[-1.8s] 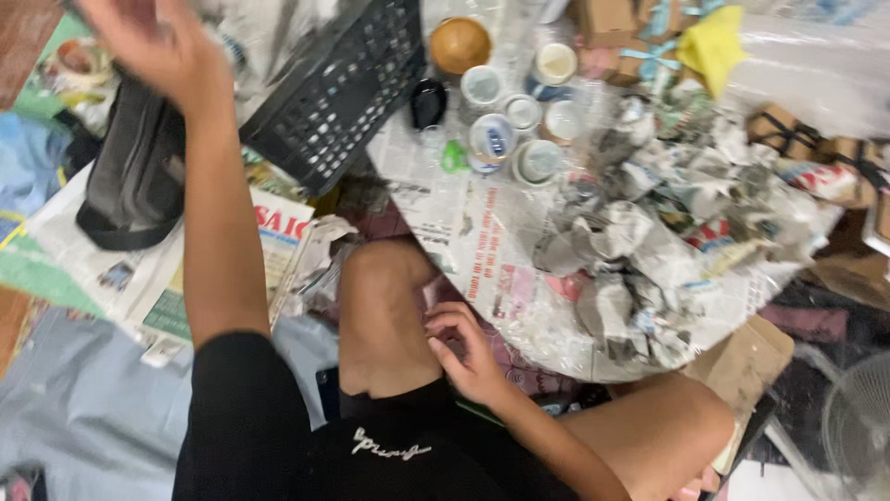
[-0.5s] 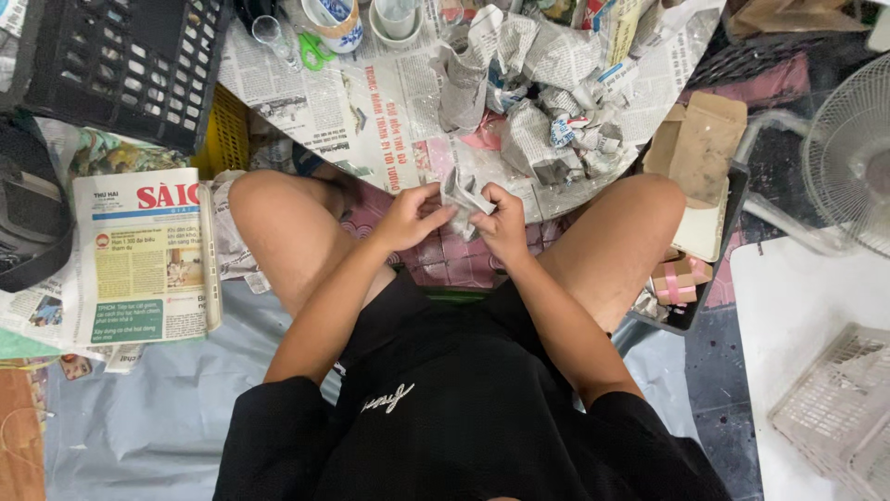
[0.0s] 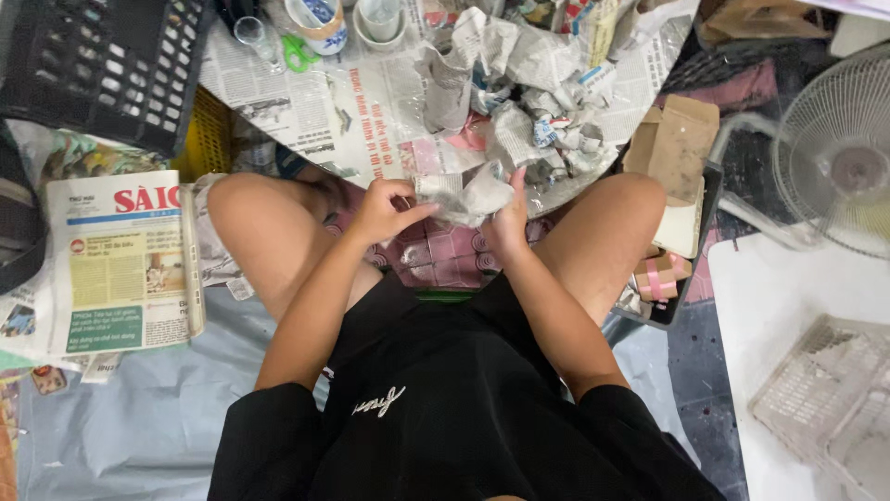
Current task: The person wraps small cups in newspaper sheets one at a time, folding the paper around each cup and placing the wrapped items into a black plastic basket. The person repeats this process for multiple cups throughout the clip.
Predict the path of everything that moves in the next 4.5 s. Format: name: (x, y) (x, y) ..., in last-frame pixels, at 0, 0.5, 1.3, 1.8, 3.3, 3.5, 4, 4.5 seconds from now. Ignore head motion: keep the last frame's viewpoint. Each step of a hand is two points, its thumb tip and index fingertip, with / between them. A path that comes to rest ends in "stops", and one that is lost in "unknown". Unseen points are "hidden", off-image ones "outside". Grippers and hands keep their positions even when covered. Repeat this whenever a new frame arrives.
newspaper sheet with small blue panel: (464, 196) (451, 207) (435, 193) (417, 208) (376, 154) stops
left hand: (432, 208)/(414, 206) (449, 230)/(441, 206) (402, 166)/(401, 157) (395, 160)/(392, 153) (397, 175)/(386, 133) (416, 175)/(407, 131) stops
right hand: (522, 171)/(490, 168) (489, 183)/(481, 200) (494, 162)/(471, 184) (446, 189)/(446, 185) (430, 154)/(438, 143) (438, 167)/(443, 148) outside (436, 19)/(422, 22)

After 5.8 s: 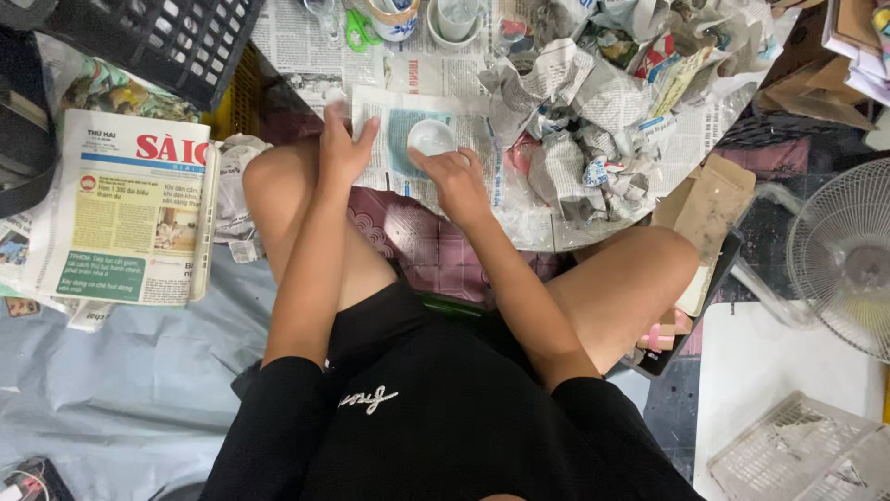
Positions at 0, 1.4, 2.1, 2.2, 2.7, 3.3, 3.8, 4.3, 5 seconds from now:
newspaper sheet with small blue panel: (420, 139) (449, 147) (426, 132) (431, 136) (442, 148) (436, 150) (436, 158) (433, 156) (427, 159)
left hand: (373, 116)/(346, 98) (432, 158)/(416, 146) (429, 163)/(418, 150) (417, 151)/(413, 142) (438, 124)/(442, 110) (437, 125)/(436, 113) (437, 127)/(437, 114) (432, 127)/(436, 112) (402, 183)/(414, 143)
right hand: (438, 173)/(414, 150) (459, 163)/(497, 147) (443, 176)/(438, 136) (437, 175)/(440, 137) (453, 181)/(473, 150) (443, 172)/(466, 144) (452, 167)/(459, 154) (439, 211)/(447, 159) (458, 196)/(440, 161)

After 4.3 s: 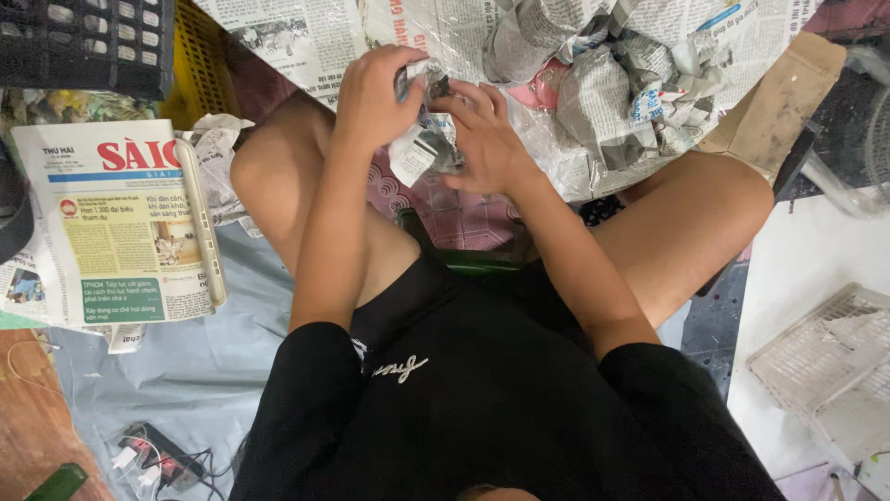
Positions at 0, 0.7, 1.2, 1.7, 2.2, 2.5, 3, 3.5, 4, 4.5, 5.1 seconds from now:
newspaper sheet with small blue panel: (426, 120) (417, 127) (419, 123) (427, 126) (420, 112) (415, 108) (418, 108) (422, 126) (504, 83) outside hidden
left hand: (418, 79)/(420, 58) (393, 163)/(398, 114) (408, 123)/(405, 118) (425, 164)/(421, 133) (429, 147)/(416, 136) (426, 138)/(415, 137) (418, 143)/(416, 131) (413, 117)/(413, 82) (426, 124)/(403, 64) (513, 181)/(513, 143) (477, 192)/(493, 173)
right hand: (442, 183)/(442, 118) (462, 157)/(435, 120) (440, 153)/(432, 126) (446, 129)/(448, 108) (454, 152)/(428, 120) (447, 140)/(427, 118) (438, 145)/(430, 124) (451, 151)/(433, 145) (527, 131)/(529, 119) outside (683, 81)/(746, 24)

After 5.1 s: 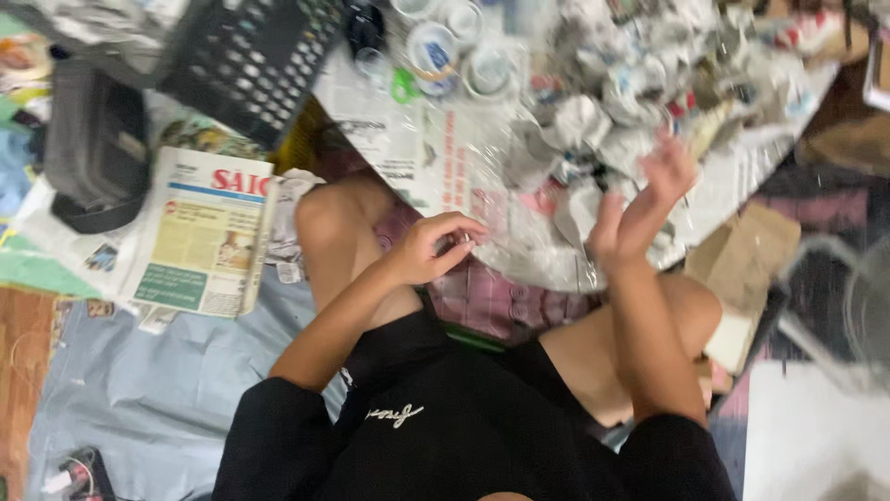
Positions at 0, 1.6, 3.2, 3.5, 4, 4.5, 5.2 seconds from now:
left hand: (468, 243)/(482, 231) outside outside (220, 3)/outside (227, 2)/outside outside outside
right hand: (608, 186)/(637, 155) (365, 277)/(360, 235) (362, 277)/(355, 240) (357, 275)/(352, 237) (356, 275)/(351, 237) (358, 274)/(353, 236) (361, 275)/(360, 236)

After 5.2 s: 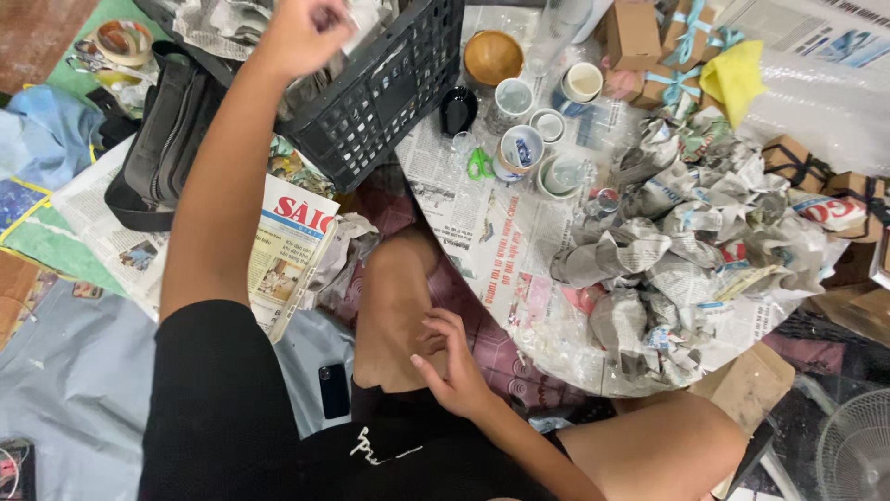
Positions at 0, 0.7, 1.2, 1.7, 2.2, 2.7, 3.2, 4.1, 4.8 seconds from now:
newspaper sheet with wide blue panel: (359, 19) (518, 339) (571, 333) (604, 390) (579, 382) (570, 372) (551, 362) (502, 258) (492, 269)
left hand: (349, 23)/(345, 17) (540, 316)/(552, 304) (562, 343)/(562, 319) (587, 422)/(593, 399) (567, 363)/(544, 342) (563, 376)/(559, 319) (532, 321)/(523, 288) (481, 275)/(475, 254) (499, 287)/(502, 257)
right hand: (417, 360)/(427, 321) (518, 351)/(534, 304) (576, 350)/(589, 355) (602, 384)/(611, 384) (614, 397)/(617, 392) (600, 390)/(609, 347) (593, 402)/(597, 341) (535, 311)/(538, 309) (499, 304)/(514, 276)

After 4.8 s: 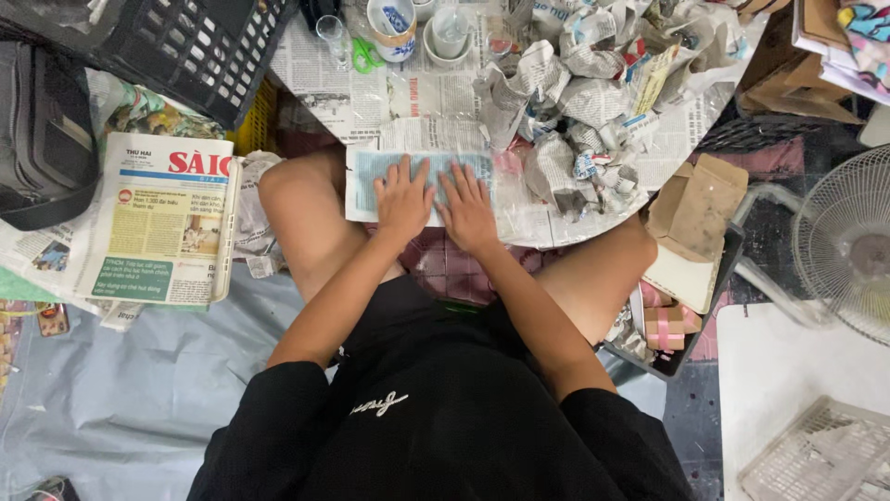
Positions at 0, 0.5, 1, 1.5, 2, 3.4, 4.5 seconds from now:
newspaper sheet with wide blue panel: (420, 174) (420, 182) (418, 198) stops
white cup with orange outside: (391, 18) (391, 18) (391, 18) (391, 36) (386, 40) (399, 139) (430, 171)
small blue and white square dish: (395, 18) (395, 18) (395, 18) (395, 18) (388, 36) (410, 116) (408, 100)
left hand: (433, 189)/(425, 159) (438, 180)/(425, 139) (442, 187)/(428, 152) (443, 189)/(432, 148) (442, 192)/(432, 150) (427, 174)/(381, 151) (441, 201)/(424, 156)
right hand: (438, 205)/(442, 173) (444, 207)/(450, 172) (395, 87)/(395, 65) (400, 78)/(387, 58) (407, 81)/(395, 65) (431, 129)/(427, 126) (463, 213)/(480, 180)

